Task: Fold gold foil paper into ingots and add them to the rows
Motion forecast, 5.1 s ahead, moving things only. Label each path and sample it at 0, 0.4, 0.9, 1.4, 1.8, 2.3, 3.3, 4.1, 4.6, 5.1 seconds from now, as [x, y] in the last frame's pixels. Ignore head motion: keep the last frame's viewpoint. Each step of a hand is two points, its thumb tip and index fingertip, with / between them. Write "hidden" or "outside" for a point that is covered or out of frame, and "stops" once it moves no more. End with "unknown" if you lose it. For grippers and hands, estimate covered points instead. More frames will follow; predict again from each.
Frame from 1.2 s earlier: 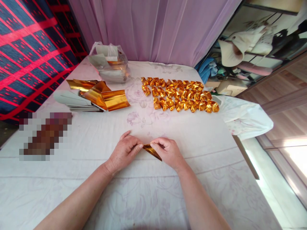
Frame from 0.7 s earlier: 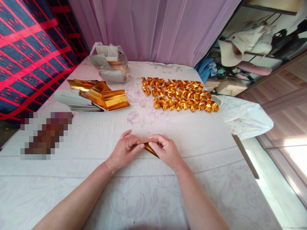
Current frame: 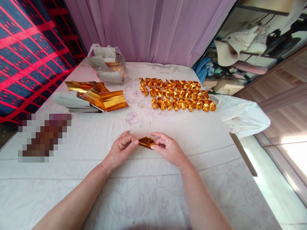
gold foil paper ingot: [146, 142] [145, 144] [141, 151] [141, 147] [149, 139] [149, 138] [148, 137] [145, 139] stops
left hand: [139, 141]/[134, 148] [142, 145]/[141, 137] [142, 144]/[139, 149] [138, 140]/[137, 145] [140, 144]/[145, 141] [143, 147]/[147, 142] [141, 140]/[142, 138] [138, 140]/[139, 139] stops
right hand: [152, 147]/[148, 136] [152, 145]/[149, 145] [144, 147]/[144, 151] [149, 146]/[148, 150] [160, 140]/[159, 143] [157, 141]/[152, 141] [155, 139]/[152, 137] [154, 138]/[150, 138] [153, 139]/[149, 139] [158, 139]/[151, 136]

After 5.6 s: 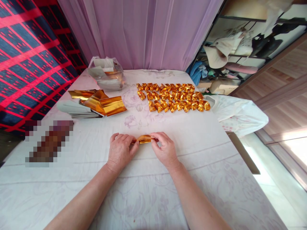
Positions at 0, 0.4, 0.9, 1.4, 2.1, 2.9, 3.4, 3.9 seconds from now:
right hand: [155, 139]/[148, 136] [153, 139]/[152, 140] [154, 139]/[152, 142] [154, 140]/[152, 144] [154, 140]/[152, 142] [151, 141]/[151, 145] [153, 140]/[153, 146] [153, 141]/[154, 147]

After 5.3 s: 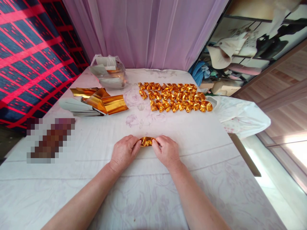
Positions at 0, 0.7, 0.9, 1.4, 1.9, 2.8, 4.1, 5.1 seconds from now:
gold foil paper ingot: [147, 141] [146, 142] [145, 142] [147, 142] [145, 142] [146, 142] [146, 107] [146, 107]
left hand: [139, 141]/[139, 145] [139, 141]/[139, 144] [139, 141]/[138, 145] [139, 143]/[139, 146] [139, 141]/[137, 144] [137, 142]/[135, 144] [141, 100]/[141, 99] [145, 111]/[145, 110]
right hand: [155, 140]/[157, 148] [155, 141]/[156, 149] [153, 140]/[156, 150] [156, 139]/[156, 147] [153, 141]/[155, 150] [156, 143]/[157, 148] [161, 133]/[162, 143] [161, 133]/[162, 143]

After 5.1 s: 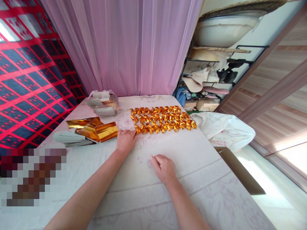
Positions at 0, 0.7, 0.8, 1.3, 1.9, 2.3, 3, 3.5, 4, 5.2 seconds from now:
gold foil sheet with white back: [106, 132] [107, 131] [107, 131] [110, 133] [129, 152] [135, 172] [135, 170] [133, 170] [136, 168] [137, 180]
left hand: [137, 135]/[137, 134] [114, 142]/[117, 138] [111, 141]/[113, 138] [114, 140]/[113, 144] [128, 165]/[130, 163] [134, 184]/[134, 179] [130, 176]/[133, 172] [124, 168]/[127, 166] [119, 171]/[128, 167] [133, 174]/[130, 160]
right hand: [152, 157]/[155, 167] [152, 157]/[156, 168] [152, 157]/[155, 167] [152, 157]/[155, 167] [153, 157]/[151, 157] [150, 160]/[148, 152] [149, 159]/[144, 157] [154, 156]/[150, 155] [159, 154]/[152, 150] [154, 186]/[143, 173]

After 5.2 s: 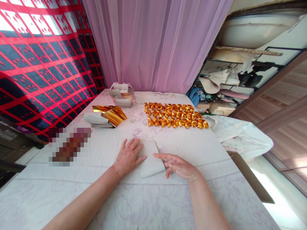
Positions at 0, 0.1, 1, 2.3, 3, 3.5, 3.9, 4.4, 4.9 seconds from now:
left hand: [145, 157]/[142, 146] [144, 157]/[143, 146] [149, 165]/[149, 151] [147, 165]/[148, 151] [145, 162]/[148, 151] [145, 161]/[148, 149] [145, 162]/[148, 154] [147, 177]/[149, 154] [148, 170]/[149, 154]
right hand: [166, 166]/[155, 156] [165, 167]/[154, 159] [162, 153]/[158, 145] [153, 160]/[150, 149] [154, 159]/[151, 150] [153, 161]/[150, 153] [154, 161]/[150, 153] [155, 160]/[151, 153] [154, 178]/[151, 155]

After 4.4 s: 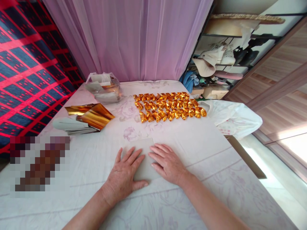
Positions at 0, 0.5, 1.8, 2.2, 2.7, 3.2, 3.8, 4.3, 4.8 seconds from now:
left hand: [146, 183]/[145, 156] [146, 176]/[145, 156] [136, 161]/[138, 144] [144, 170]/[149, 160] [148, 174]/[149, 161] stops
right hand: [152, 163]/[147, 155] [153, 184]/[147, 157] [155, 159]/[153, 159] [153, 156]/[151, 152] [154, 155]/[151, 148] [157, 154]/[153, 149] [155, 156]/[151, 152] stops

